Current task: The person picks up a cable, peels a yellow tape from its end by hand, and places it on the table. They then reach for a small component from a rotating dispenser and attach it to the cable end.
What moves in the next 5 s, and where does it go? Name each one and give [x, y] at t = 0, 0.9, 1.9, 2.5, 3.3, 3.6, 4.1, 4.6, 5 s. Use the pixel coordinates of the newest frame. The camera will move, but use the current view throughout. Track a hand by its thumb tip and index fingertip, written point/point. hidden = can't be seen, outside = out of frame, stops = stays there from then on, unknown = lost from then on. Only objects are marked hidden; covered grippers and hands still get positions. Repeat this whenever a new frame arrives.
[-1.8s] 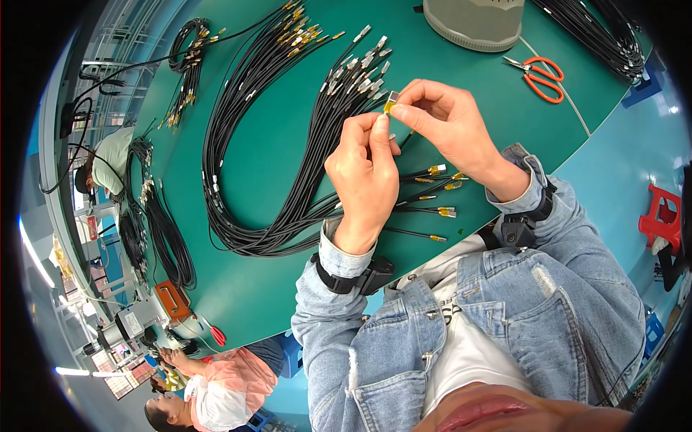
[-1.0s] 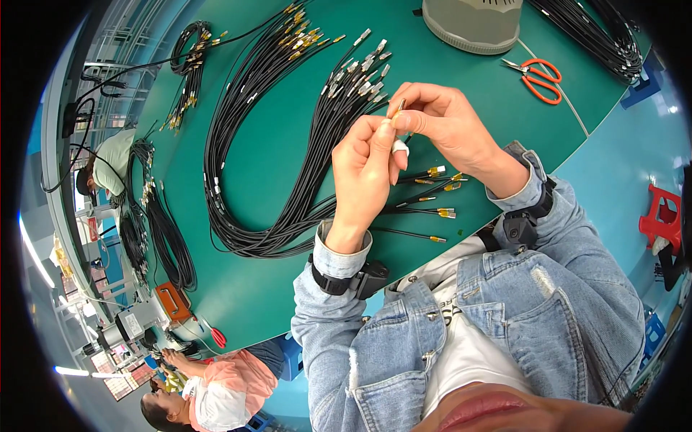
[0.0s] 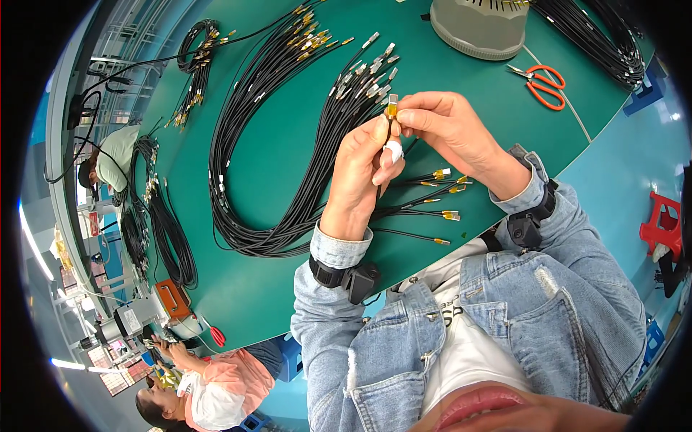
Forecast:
black cable with metal connector: [391, 110] [391, 108] [398, 112] [388, 108] [330, 182] [320, 205] [318, 222] stops
right hand: [407, 114]/[396, 117] [409, 105]/[402, 109] [410, 113]/[405, 110] [407, 118]/[405, 105] [335, 175]/[316, 191] [325, 201]/[310, 212] [321, 218]/[305, 230] [322, 222]/[307, 235] [329, 219]/[310, 231]

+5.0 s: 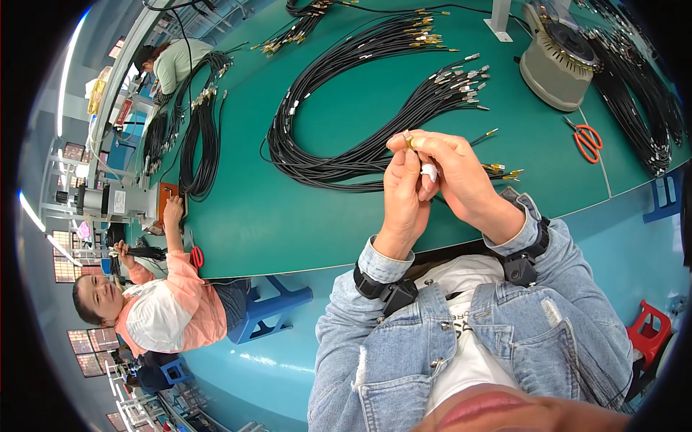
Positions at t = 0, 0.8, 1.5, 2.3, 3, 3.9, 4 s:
black cable with metal connector: [409, 141] [432, 119] [455, 105] [451, 118] [454, 123] [454, 108] [455, 108]
right hand: [420, 141]/[395, 147] [450, 109]/[425, 104] [466, 100]/[455, 100] [465, 123]/[464, 113] [466, 127]/[471, 121] [468, 105]/[462, 98] [468, 105]/[462, 99]

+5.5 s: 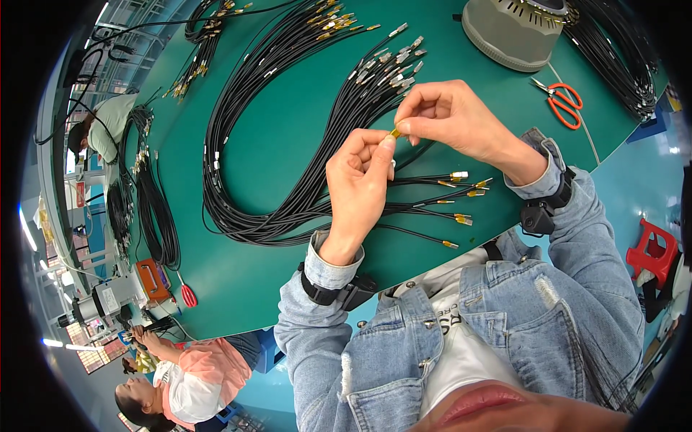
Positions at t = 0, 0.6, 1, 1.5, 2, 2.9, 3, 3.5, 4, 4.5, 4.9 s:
black cable with metal connector: [396, 133] [397, 132] [398, 135] [397, 131] [398, 133] [472, 135] stops
piece of yellow tape: hidden hidden hidden hidden hidden hidden hidden hidden outside [447, 67] [438, 73]
left hand: [391, 140]/[393, 143] [392, 140]/[394, 143] [393, 141]/[396, 144] [392, 139]/[398, 144] [394, 137]/[397, 146] [428, 178]/[428, 157] [425, 175]/[423, 154] [381, 138]/[375, 121] [364, 124]/[358, 116] [352, 113]/[344, 110] [362, 99]/[357, 96]
right hand: [404, 128]/[402, 127] [405, 126]/[402, 125] [404, 128]/[402, 128] [405, 117]/[401, 124] [403, 130]/[398, 133] [531, 55]/[524, 59] [565, 38]/[556, 40] [572, 2]/[571, 9] outside/[553, 1] [465, 64]/[454, 75] [450, 72]/[441, 82]

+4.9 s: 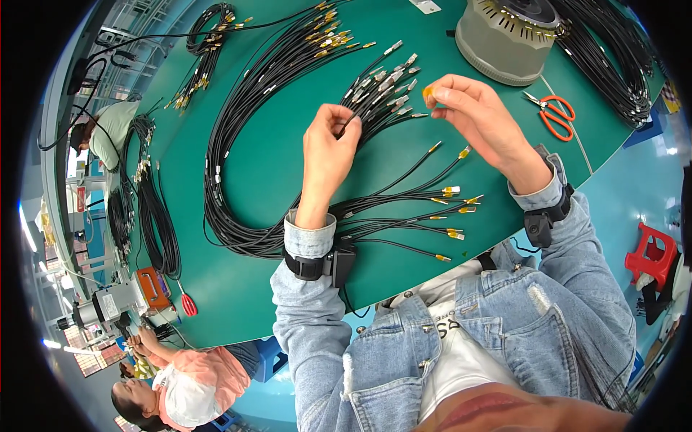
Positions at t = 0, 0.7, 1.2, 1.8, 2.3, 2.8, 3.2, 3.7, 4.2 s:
black cable with metal connector: [353, 117] [386, 128] [384, 131] [386, 131] [385, 133] [377, 135] [379, 133] [384, 134] [387, 136]
piece of yellow tape: [429, 94] [394, 131] [386, 133] [387, 134] [386, 138] [382, 139] [380, 135] [385, 136] [387, 137]
left hand: [357, 118]/[353, 114] [384, 141]/[389, 129] unknown
right hand: [440, 93]/[432, 102] [401, 136]/[397, 137] [396, 139]/[392, 142] [397, 139]/[393, 142] [395, 144]/[392, 147] [396, 146]/[391, 145] [398, 141]/[397, 145] stops

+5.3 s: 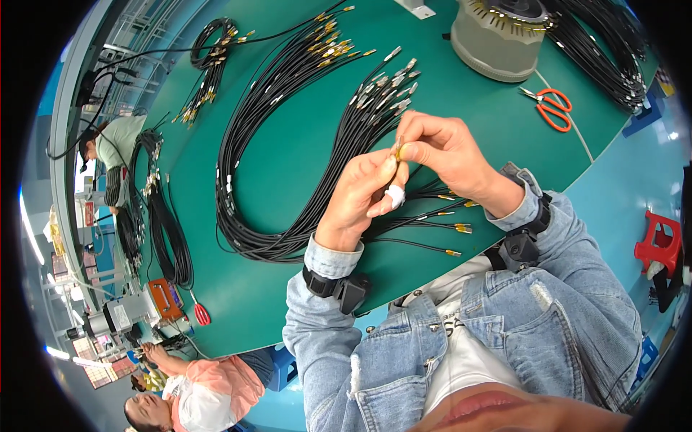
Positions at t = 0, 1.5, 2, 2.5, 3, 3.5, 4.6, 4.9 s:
black cable with metal connector: [397, 152] [452, 186] [452, 186] [452, 186] hidden hidden hidden hidden
black cable with metal connector: hidden hidden [340, 136] [404, 113] [390, 126] [394, 129] [398, 131] [381, 132]
piece of yellow tape: [397, 152] [452, 186] [452, 186] [452, 186] hidden hidden hidden hidden
piece of yellow tape: hidden [502, 15] [435, 76] [426, 91] [392, 130] [393, 131] [398, 133] [384, 135]
left hand: [388, 154]/[402, 182] [363, 147]/[355, 137] [348, 138]/[336, 139] [390, 121]/[390, 117] [390, 138]/[393, 136] [396, 142]/[395, 140] [392, 142]/[396, 146] [367, 132]/[380, 148]
right hand: [405, 152]/[400, 155] [547, 43]/[534, 48] [445, 71]/[442, 84] [438, 85]/[432, 97] [402, 137]/[404, 138] [401, 141]/[403, 139] [406, 141]/[408, 140] [400, 143]/[401, 142]

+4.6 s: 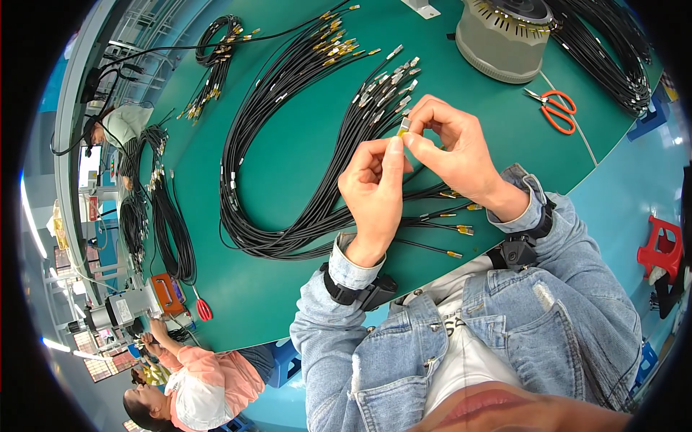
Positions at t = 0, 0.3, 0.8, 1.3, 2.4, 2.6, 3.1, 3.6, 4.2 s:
black cable with metal connector: [402, 132] [385, 133] [384, 134] [393, 127] [397, 129] [391, 130] stops
piece of yellow tape: [402, 134] [388, 136] [391, 138] [393, 128] [397, 130] [391, 132] [396, 131] [394, 132] hidden
left hand: [396, 143]/[400, 147] [371, 133]/[384, 148] [370, 133]/[385, 150] [387, 136]/[388, 138] [389, 142]/[395, 146] [383, 140]/[395, 144] [384, 139]/[397, 146] [380, 135]/[400, 153] [389, 138]/[404, 154]
right hand: [410, 142]/[412, 141] [404, 144]/[405, 143] [406, 136]/[403, 137] [407, 137]/[406, 138] [405, 135]/[403, 135] [403, 136]/[395, 127] [401, 138]/[390, 126] [405, 134]/[397, 130] [409, 130]/[397, 126]

